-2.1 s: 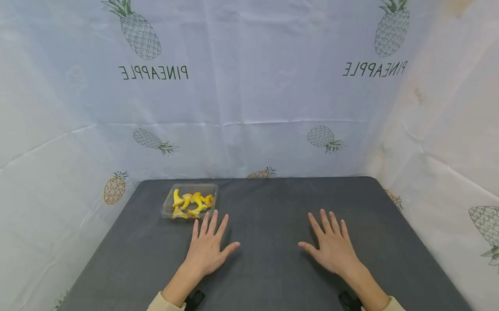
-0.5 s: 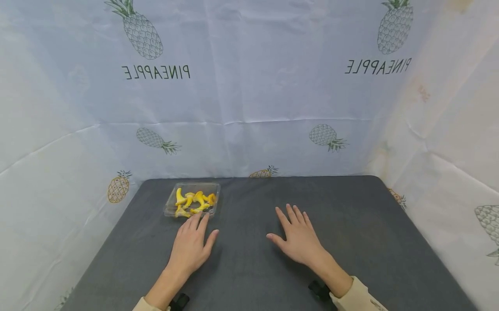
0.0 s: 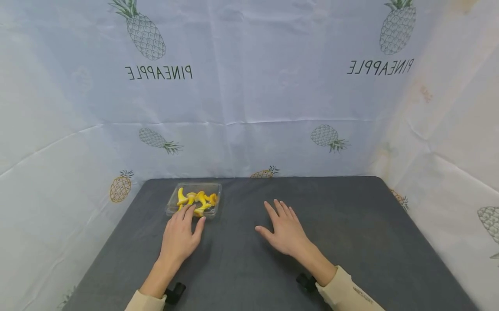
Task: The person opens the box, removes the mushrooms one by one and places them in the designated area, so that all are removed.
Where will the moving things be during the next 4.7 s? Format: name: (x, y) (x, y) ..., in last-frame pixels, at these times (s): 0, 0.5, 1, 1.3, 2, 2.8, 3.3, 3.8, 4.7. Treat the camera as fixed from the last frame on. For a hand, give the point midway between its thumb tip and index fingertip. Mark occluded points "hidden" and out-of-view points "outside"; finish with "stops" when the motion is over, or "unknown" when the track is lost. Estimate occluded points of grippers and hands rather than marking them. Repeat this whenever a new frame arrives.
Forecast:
clear plastic clamshell box: (195, 200) (195, 200) (195, 200) (196, 200) (197, 201) (202, 201) (208, 202) (218, 204) (236, 206)
yellow chanterelle mushroom: (200, 210) (200, 210) (200, 210) (200, 210) (200, 210) (206, 211) (213, 213) (224, 214) (242, 216)
yellow chanterelle mushroom: (202, 198) (202, 198) (202, 198) (202, 198) (202, 198) (207, 199) (213, 200) (222, 201) (239, 204)
left hand: (198, 214) (181, 206) (171, 199) (170, 198) (174, 199) (182, 202) (188, 203) (198, 208) (217, 210)
right hand: (261, 216) (251, 210) (238, 204) (231, 202) (221, 202) (217, 202) (223, 203) (233, 206) (252, 209)

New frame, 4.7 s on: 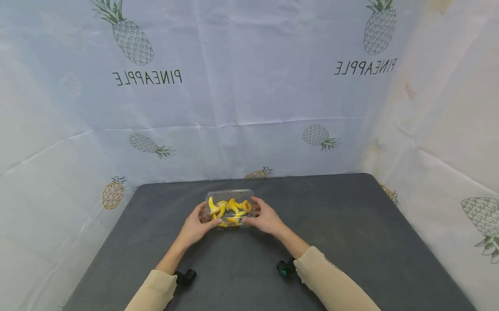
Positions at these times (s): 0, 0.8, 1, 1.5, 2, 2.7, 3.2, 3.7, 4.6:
clear plastic clamshell box: (230, 208) (248, 209) (252, 210) (259, 210) (267, 212) (270, 216) stops
yellow chanterelle mushroom: (236, 218) (255, 219) (258, 219) (266, 220) (273, 222) (276, 225) stops
yellow chanterelle mushroom: (232, 206) (250, 206) (254, 206) (262, 207) (269, 209) (271, 211) stops
left hand: (211, 212) (230, 213) (233, 213) (242, 213) (250, 215) (252, 218) stops
right hand: (246, 210) (268, 211) (271, 211) (281, 213) (289, 215) (291, 218) (280, 223) (275, 227) (275, 226)

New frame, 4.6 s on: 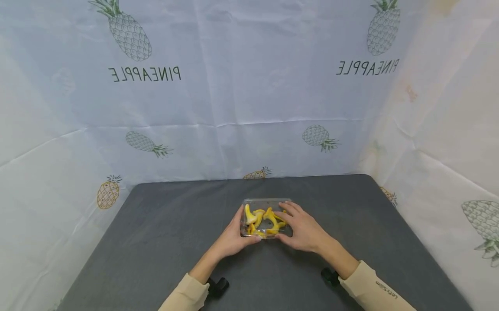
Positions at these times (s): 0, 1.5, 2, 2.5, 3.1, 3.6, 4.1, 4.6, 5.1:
right hand: (275, 227) (276, 225) (276, 223) (277, 220) (278, 214) (280, 205) (285, 194) (290, 184) (290, 181)

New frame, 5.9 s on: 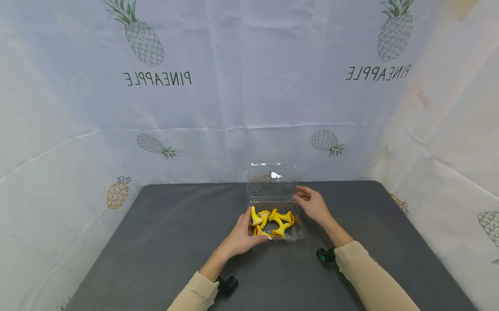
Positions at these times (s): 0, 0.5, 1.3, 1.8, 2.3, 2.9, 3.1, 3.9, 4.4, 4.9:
right hand: (297, 193) (296, 196) (296, 206) (291, 208) (282, 216) (275, 224) (274, 226) (272, 229) (270, 230) (271, 224)

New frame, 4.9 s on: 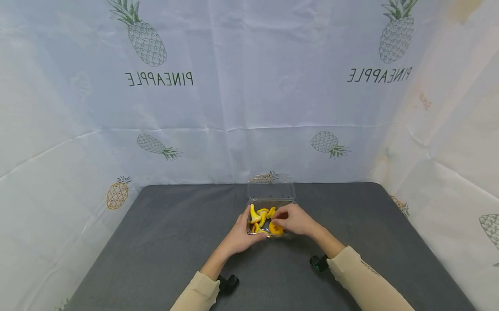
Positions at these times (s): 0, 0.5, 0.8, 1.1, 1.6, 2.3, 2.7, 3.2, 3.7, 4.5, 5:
yellow chanterelle mushroom: (276, 228) (278, 222) (282, 218) (288, 215) (305, 209) (322, 210) (322, 212) (317, 213) stops
right hand: (272, 225) (275, 217) (278, 212) (285, 209) (304, 205) (323, 204) (323, 206) (319, 209) (316, 207) (298, 207) (286, 210)

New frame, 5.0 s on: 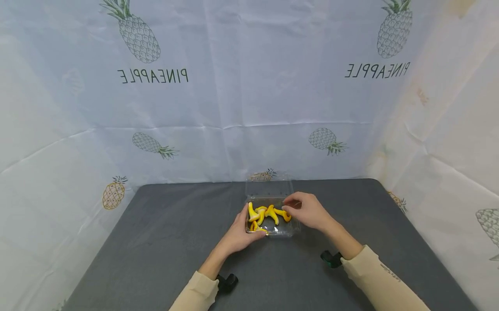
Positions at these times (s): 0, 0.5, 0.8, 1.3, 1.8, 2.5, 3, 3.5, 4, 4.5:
yellow chanterelle mushroom: (271, 213) (271, 213) (271, 213) (270, 212) (268, 212) (268, 213) (270, 211) (274, 208) (282, 205) (297, 205)
right hand: (284, 208) (274, 213) (271, 215) (266, 215) (265, 216) (265, 217) (269, 216) (274, 215) (283, 212) (298, 212)

